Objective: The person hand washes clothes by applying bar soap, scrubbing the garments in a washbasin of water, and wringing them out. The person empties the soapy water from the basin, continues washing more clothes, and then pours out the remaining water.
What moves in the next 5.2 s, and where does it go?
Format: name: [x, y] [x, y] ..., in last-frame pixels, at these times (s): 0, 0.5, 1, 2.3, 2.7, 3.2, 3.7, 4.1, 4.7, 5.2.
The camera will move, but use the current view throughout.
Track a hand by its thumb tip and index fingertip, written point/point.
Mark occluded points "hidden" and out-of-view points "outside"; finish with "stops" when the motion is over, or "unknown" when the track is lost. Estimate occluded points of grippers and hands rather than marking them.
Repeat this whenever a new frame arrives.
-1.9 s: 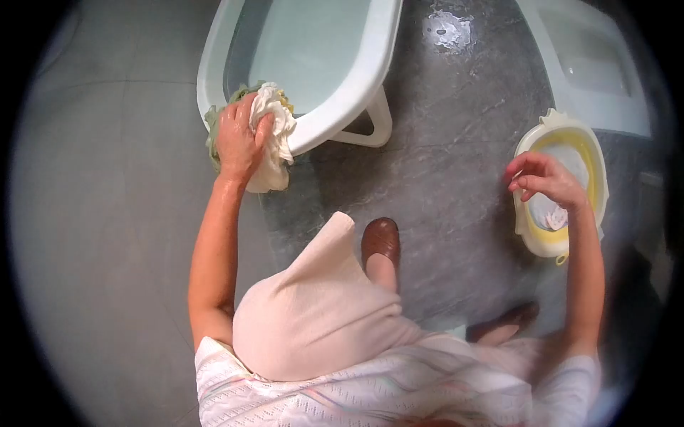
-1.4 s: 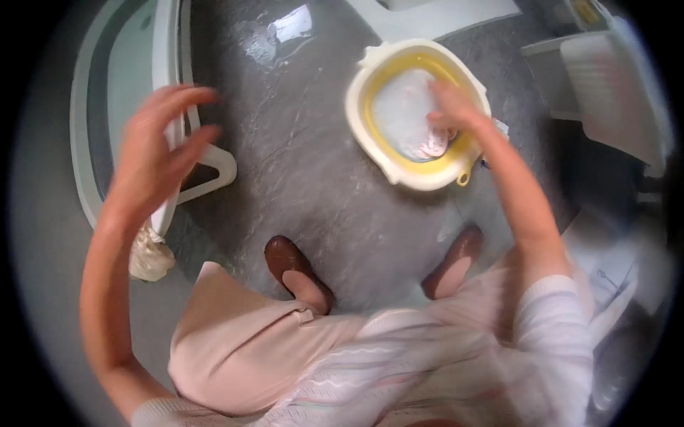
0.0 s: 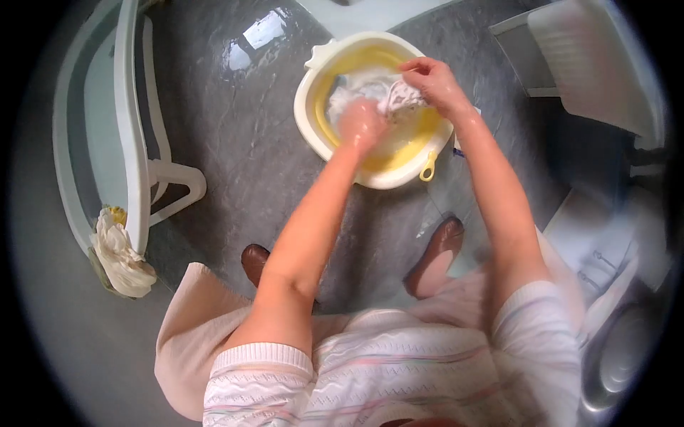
small pink patterned white garment: [402, 98] [375, 94] [379, 104] [384, 96] [387, 96] [390, 103] [388, 105] [371, 96] [374, 121] [381, 99]
white bar of soap: [468, 135] [468, 135] [468, 135] [465, 136] [469, 135] [431, 76] [410, 86] [416, 67] [377, 98] [413, 74]
left hand: [380, 118]/[373, 106] [358, 100]/[348, 88] [393, 81]/[392, 75] [364, 66]/[391, 69] [369, 67]/[393, 70] [349, 69]/[402, 74] [332, 72]/[398, 84] [315, 75]/[374, 75] [322, 69]/[382, 70] [352, 72]/[382, 77]
right hand: [404, 75]/[401, 68] [398, 90]/[397, 89] [396, 93]/[379, 66] [464, 122]/[485, 112] [466, 132]/[484, 112] [414, 68]/[422, 43] [397, 65]/[393, 59] [421, 44]/[402, 38] [355, 85]/[368, 61] [399, 54]/[392, 40]

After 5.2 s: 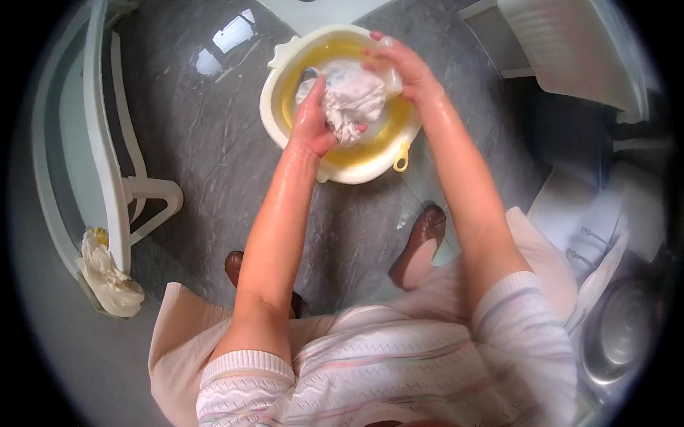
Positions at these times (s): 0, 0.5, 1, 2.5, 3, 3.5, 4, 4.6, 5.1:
small pink patterned white garment: [355, 102] [353, 116] [353, 124] [387, 110] [383, 109] [374, 102] [330, 130] [361, 126] [342, 105]
white bar of soap: [389, 73] [376, 81] hidden [457, 131] [448, 135] [448, 133] stops
left hand: [321, 75]/[355, 78] [331, 92]/[350, 87] [293, 86]/[350, 81] [346, 79]/[392, 91] [342, 78]/[387, 90] [375, 104]/[386, 83] [317, 94]/[328, 89] [350, 94]/[360, 96] [317, 86]/[320, 80]
right hand: [372, 52]/[365, 36] [370, 58]/[357, 50] [319, 90]/[337, 62] [448, 118]/[441, 110] [445, 121]/[445, 106] [379, 64]/[365, 66] [322, 94]/[325, 93] [345, 72]/[350, 82] [368, 112]/[382, 118]

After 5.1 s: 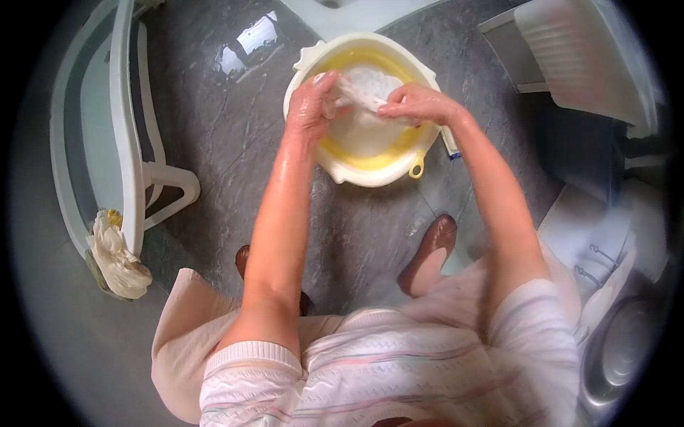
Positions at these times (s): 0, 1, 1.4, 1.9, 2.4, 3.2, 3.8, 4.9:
small pink patterned white garment: [358, 97] [351, 129] [350, 79] [340, 106] [359, 90] [356, 89] [359, 136] [354, 97]
left hand: [336, 79]/[339, 74] [347, 96]/[359, 97] [337, 65]/[337, 75] [329, 68]/[346, 75] [337, 77]/[333, 76] [340, 82]/[331, 75] [341, 86]/[344, 81] [347, 85]/[351, 87]
right hand: [382, 105]/[394, 111] [348, 103]/[351, 104] [360, 62]/[366, 64] [337, 83]/[341, 86] [377, 72]/[378, 84] [373, 69]/[373, 74] [346, 75]/[349, 75] [357, 86]/[363, 85]

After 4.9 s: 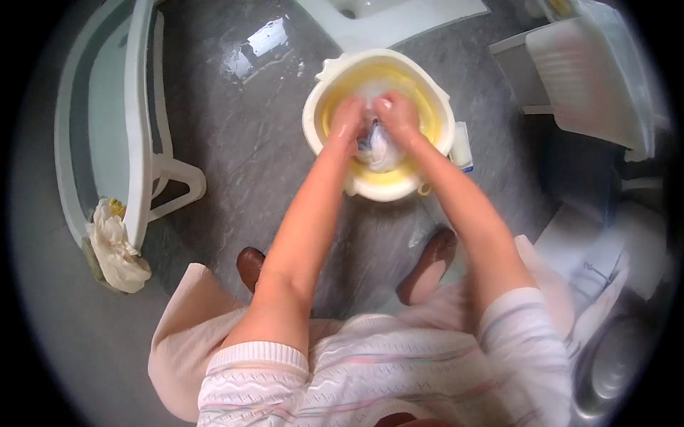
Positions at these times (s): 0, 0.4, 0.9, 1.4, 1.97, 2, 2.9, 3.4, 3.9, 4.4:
small pink patterned white garment: [372, 111] [376, 110] [394, 114] [404, 107] [379, 84] [371, 85] [118, 275] [112, 273] stops
white garment with blue trim: [376, 147] [376, 147] [376, 147] [376, 147] [376, 147] [376, 147] [376, 147] [368, 115] [351, 113] [378, 113]
left hand: [365, 98]/[367, 101] [359, 90]/[364, 92] [408, 99]/[399, 108] [425, 133]/[409, 117] [384, 102]/[369, 86] [374, 93]/[362, 83] [93, 249]/[89, 238] [298, 103]/[299, 98] [350, 91]/[362, 96] [374, 107]/[350, 92]
right hand: [373, 101]/[379, 100] [389, 80]/[388, 93] [367, 87]/[362, 103] [377, 72]/[393, 87] [378, 62]/[363, 68] [373, 61]/[355, 69] [376, 99]/[384, 92] [382, 112]/[390, 94] [339, 124]/[343, 126] [374, 122]/[380, 103]

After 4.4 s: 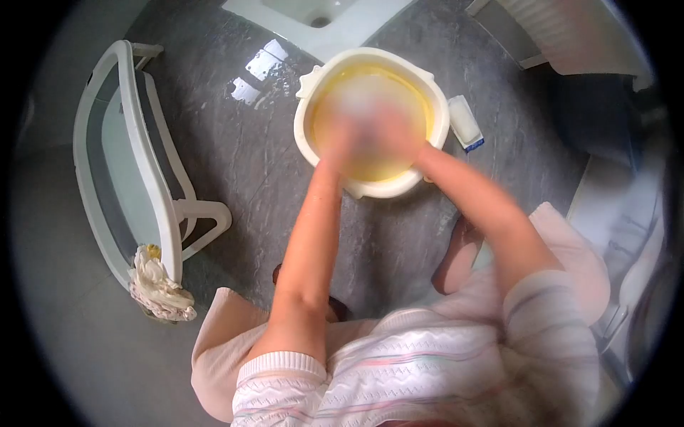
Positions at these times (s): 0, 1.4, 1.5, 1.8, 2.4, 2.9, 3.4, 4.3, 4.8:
white garment with blue trim: [363, 115] [365, 130] [362, 121] [365, 123] [359, 106] [356, 119] [356, 141] [362, 143] [365, 124]
left hand: [362, 109]/[339, 99] [352, 105]/[354, 105] [346, 99]/[344, 98] [353, 112]/[351, 111] [320, 90]/[313, 88] [334, 102]/[338, 96] [341, 109]/[349, 107] [345, 97]/[358, 98] [354, 98]/[339, 89]
right hand: [370, 122]/[371, 102] [364, 96]/[372, 100] [382, 94]/[389, 96] [376, 113]/[385, 106] [410, 60]/[403, 61] [389, 131]/[388, 121] [336, 128]/[338, 118] [356, 116]/[359, 118] [381, 98]/[387, 100]

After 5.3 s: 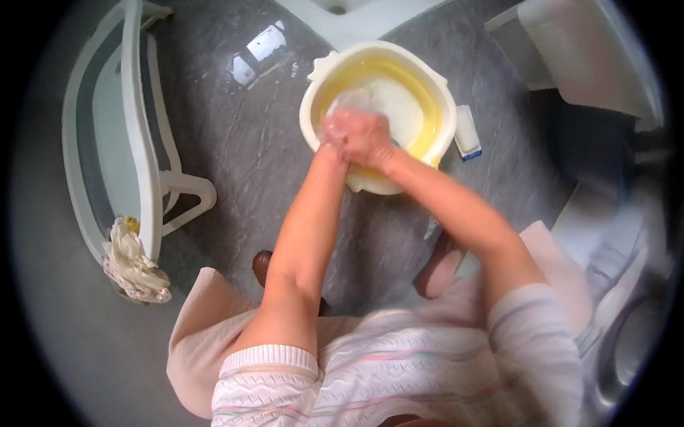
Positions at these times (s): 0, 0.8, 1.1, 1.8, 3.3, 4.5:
white garment with blue trim: [353, 107] [342, 109] [378, 119] [374, 123] [399, 140] [385, 125]
left hand: [361, 98]/[366, 96] [340, 93]/[355, 91] [363, 86]/[358, 88] [357, 90]/[353, 87] [385, 90]/[405, 96] [373, 103]/[377, 109]
right hand: [338, 118]/[342, 116] [333, 117]/[338, 110] [389, 93]/[394, 98] [378, 88]/[386, 94] [389, 86]/[386, 86] [379, 92]/[374, 101]

